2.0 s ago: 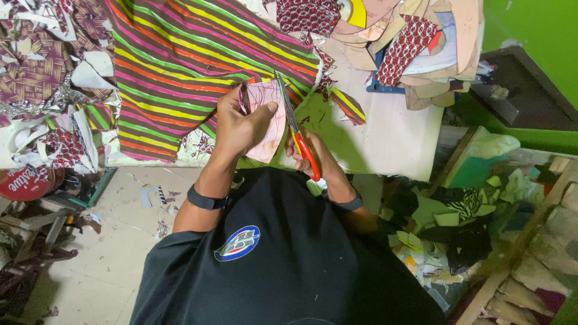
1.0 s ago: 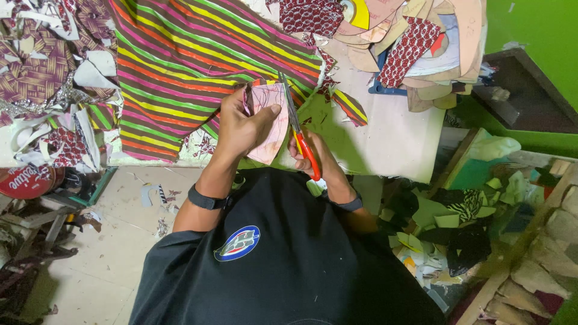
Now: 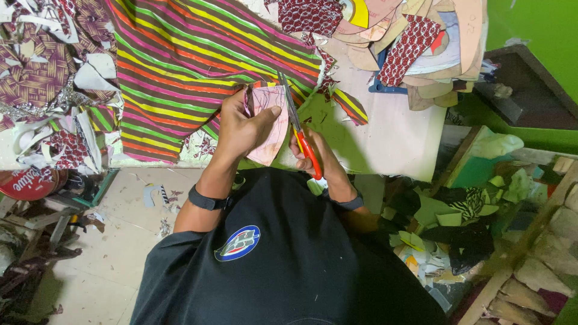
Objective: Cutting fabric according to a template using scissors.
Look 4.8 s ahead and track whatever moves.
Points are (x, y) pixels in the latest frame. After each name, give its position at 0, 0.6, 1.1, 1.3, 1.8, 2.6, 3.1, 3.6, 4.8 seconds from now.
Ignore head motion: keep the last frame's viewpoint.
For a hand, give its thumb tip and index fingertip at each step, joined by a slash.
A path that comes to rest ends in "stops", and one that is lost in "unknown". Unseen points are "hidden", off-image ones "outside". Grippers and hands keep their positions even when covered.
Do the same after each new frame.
scissors with orange and yellow handles: (297, 130) (297, 129) (297, 129) (298, 129) (300, 124) (337, 94) (311, 75) (311, 68) (253, 107)
pink template with striped fabric piece: (270, 124) (270, 124) (270, 124) (271, 124) (273, 127) (275, 128) (260, 126) (232, 100) (173, 97)
left hand: (276, 109)/(276, 94) (276, 109)/(276, 98) (277, 110)/(277, 99) (278, 111)/(278, 100) (280, 113)/(281, 104) (286, 120)/(283, 111) (278, 118)/(280, 102) (177, 102)/(210, 95) (198, 106)/(191, 95)
right hand: (301, 168)/(295, 144) (300, 166)/(292, 142) (300, 165)/(292, 139) (300, 165)/(296, 142) (304, 163)/(296, 136) (308, 120)/(317, 108) (282, 102)/(295, 89) (270, 85)/(287, 78) (210, 108)/(227, 109)

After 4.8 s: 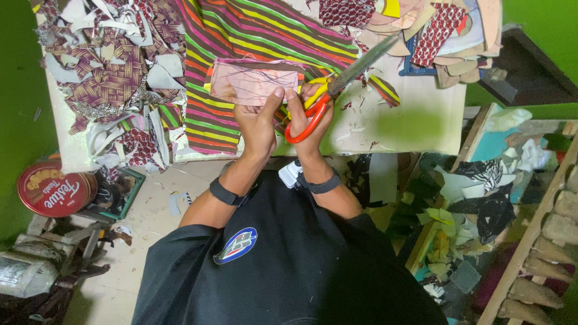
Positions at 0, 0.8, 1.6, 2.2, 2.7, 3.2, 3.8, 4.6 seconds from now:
scissors with orange and yellow handles: (332, 89) (291, 131) (288, 126) (290, 125) (290, 126) (288, 126) (286, 125) (294, 116)
pink template with striped fabric piece: (256, 84) (234, 79) (236, 83) (239, 83) (240, 85) (239, 85) (237, 85) (242, 70)
left hand: (279, 91)/(271, 82) (259, 83)/(253, 80) (261, 87)/(254, 81) (261, 86)/(258, 81) (262, 87)/(257, 83) (262, 87)/(259, 85) (259, 88)/(256, 86) (268, 74)/(259, 64)
right hand: (290, 93)/(306, 93) (284, 148)/(279, 137) (274, 151)/(283, 139) (287, 156)/(284, 139) (283, 154)/(286, 143) (282, 156)/(284, 143) (277, 156)/(280, 140) (287, 150)/(285, 131)

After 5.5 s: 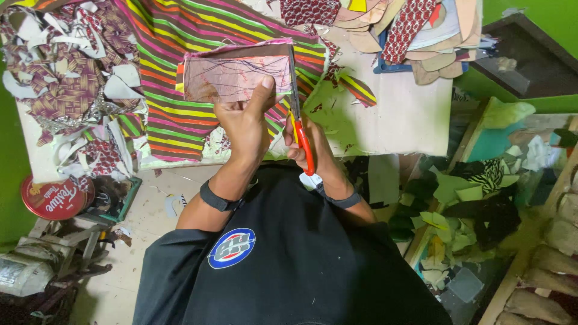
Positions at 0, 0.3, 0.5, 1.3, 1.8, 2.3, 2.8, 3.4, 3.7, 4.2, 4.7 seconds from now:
scissors with orange and yellow handles: (297, 117) (315, 116) (321, 117) (323, 118) (325, 119) (331, 128) (328, 132) stops
pink template with striped fabric piece: (238, 77) (262, 79) (268, 82) (273, 90) (278, 92) (273, 87) stops
left hand: (266, 79)/(262, 77) (289, 84)/(286, 86) (294, 86)/(287, 85) (299, 95)/(291, 89) (302, 98)/(298, 97) (298, 100)/(292, 94) (292, 110)/(290, 97) (286, 110)/(285, 98) stops
right hand: (292, 155)/(289, 130) (309, 142)/(306, 133) (316, 154)/(311, 134) (322, 157)/(314, 134) (326, 156)/(318, 135) (351, 167)/(325, 154) (351, 176)/(322, 149) (339, 171)/(324, 155) (330, 155)/(324, 155) (367, 170)/(323, 157) (361, 167)/(326, 158)

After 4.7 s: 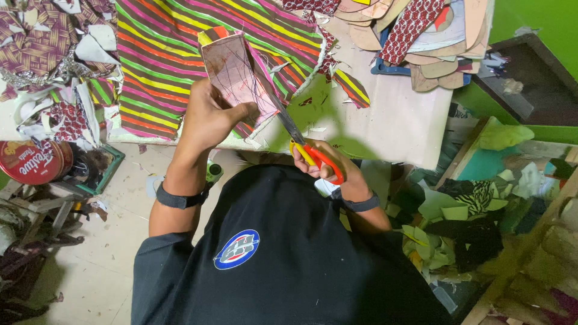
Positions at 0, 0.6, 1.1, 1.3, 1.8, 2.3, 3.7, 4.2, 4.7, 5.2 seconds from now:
right hand: (327, 173)/(298, 159) (326, 177)/(295, 157) (324, 176)/(295, 155) (325, 177)/(293, 155) (300, 152)/(299, 154) (312, 176)/(289, 156) (324, 177)/(295, 156) stops

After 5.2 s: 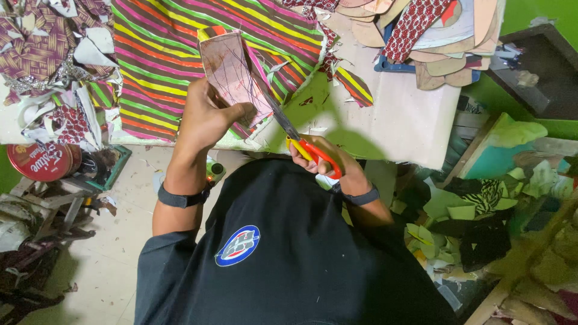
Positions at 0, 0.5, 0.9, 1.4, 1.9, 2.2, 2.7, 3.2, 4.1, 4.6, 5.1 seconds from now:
scissors with orange and yellow handles: (293, 133) (292, 133) (292, 132) (292, 131) (292, 131) (332, 123) (321, 115) (288, 142) (197, 142) (215, 139) (209, 140)
pink template with striped fabric piece: (234, 79) (234, 77) (234, 77) (231, 75) (217, 73) (232, 76) (243, 71) (186, 68) (105, 63) stops
left hand: (249, 108)/(247, 91) (251, 105)/(245, 91) (250, 105)/(247, 90) (248, 105)/(245, 86) (240, 101)/(228, 73) (249, 107)/(238, 65) (262, 98)/(250, 60) (205, 99)/(192, 64) (123, 96)/(110, 53) stops
right hand: (325, 173)/(295, 157) (330, 172)/(295, 156) (325, 172)/(293, 152) (300, 144)/(298, 151) (313, 174)/(292, 148) (324, 145)/(323, 140) (314, 134)/(327, 127) (299, 166)/(279, 163) (207, 172)/(202, 165) (219, 146)/(210, 155) (209, 145)/(207, 159)

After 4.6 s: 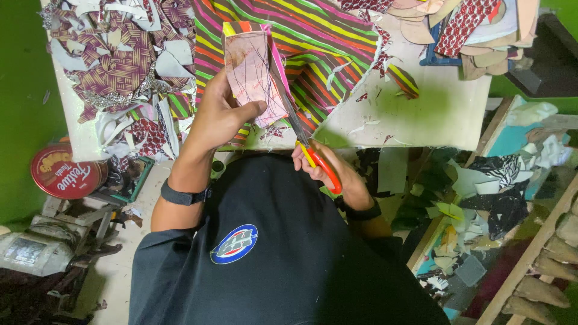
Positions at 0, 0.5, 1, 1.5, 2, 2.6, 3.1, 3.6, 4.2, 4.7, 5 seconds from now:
right hand: (309, 147)/(298, 156) (307, 146)/(298, 159) (303, 166)/(298, 160) (302, 163)/(297, 157) (306, 143)/(300, 155) (320, 171)/(292, 154) (308, 172)/(296, 157) (321, 173)/(288, 153) (317, 172)/(299, 158) stops

